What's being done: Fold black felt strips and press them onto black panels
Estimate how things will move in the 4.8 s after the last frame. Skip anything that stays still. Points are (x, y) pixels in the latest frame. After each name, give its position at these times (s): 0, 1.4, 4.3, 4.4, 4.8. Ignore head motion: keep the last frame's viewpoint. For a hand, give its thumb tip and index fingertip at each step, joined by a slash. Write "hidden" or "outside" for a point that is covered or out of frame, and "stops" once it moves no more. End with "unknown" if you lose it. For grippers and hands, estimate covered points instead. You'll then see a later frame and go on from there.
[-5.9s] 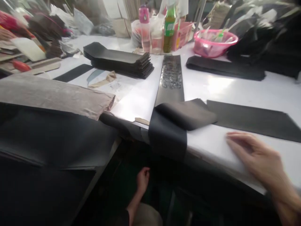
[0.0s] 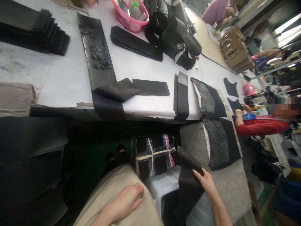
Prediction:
left hand: (139, 199)/(140, 200) (146, 190)/(147, 189) (147, 172)/(147, 166) (147, 173)/(147, 166) (151, 177)/(149, 170)

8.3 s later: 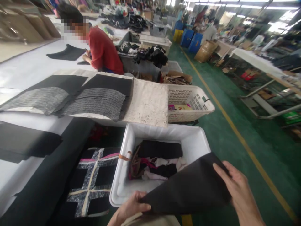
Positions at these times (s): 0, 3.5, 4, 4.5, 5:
black felt panel: (188, 188) (172, 198) (165, 185) (169, 168) (167, 166)
left hand: (149, 210)/(150, 210) outside (124, 201)/(133, 192) (126, 187)/(136, 182) (123, 188)/(132, 182)
right hand: (213, 166)/(214, 164) (218, 185)/(219, 184) (204, 178)/(201, 175) (204, 167)/(203, 163) (200, 162)/(201, 158)

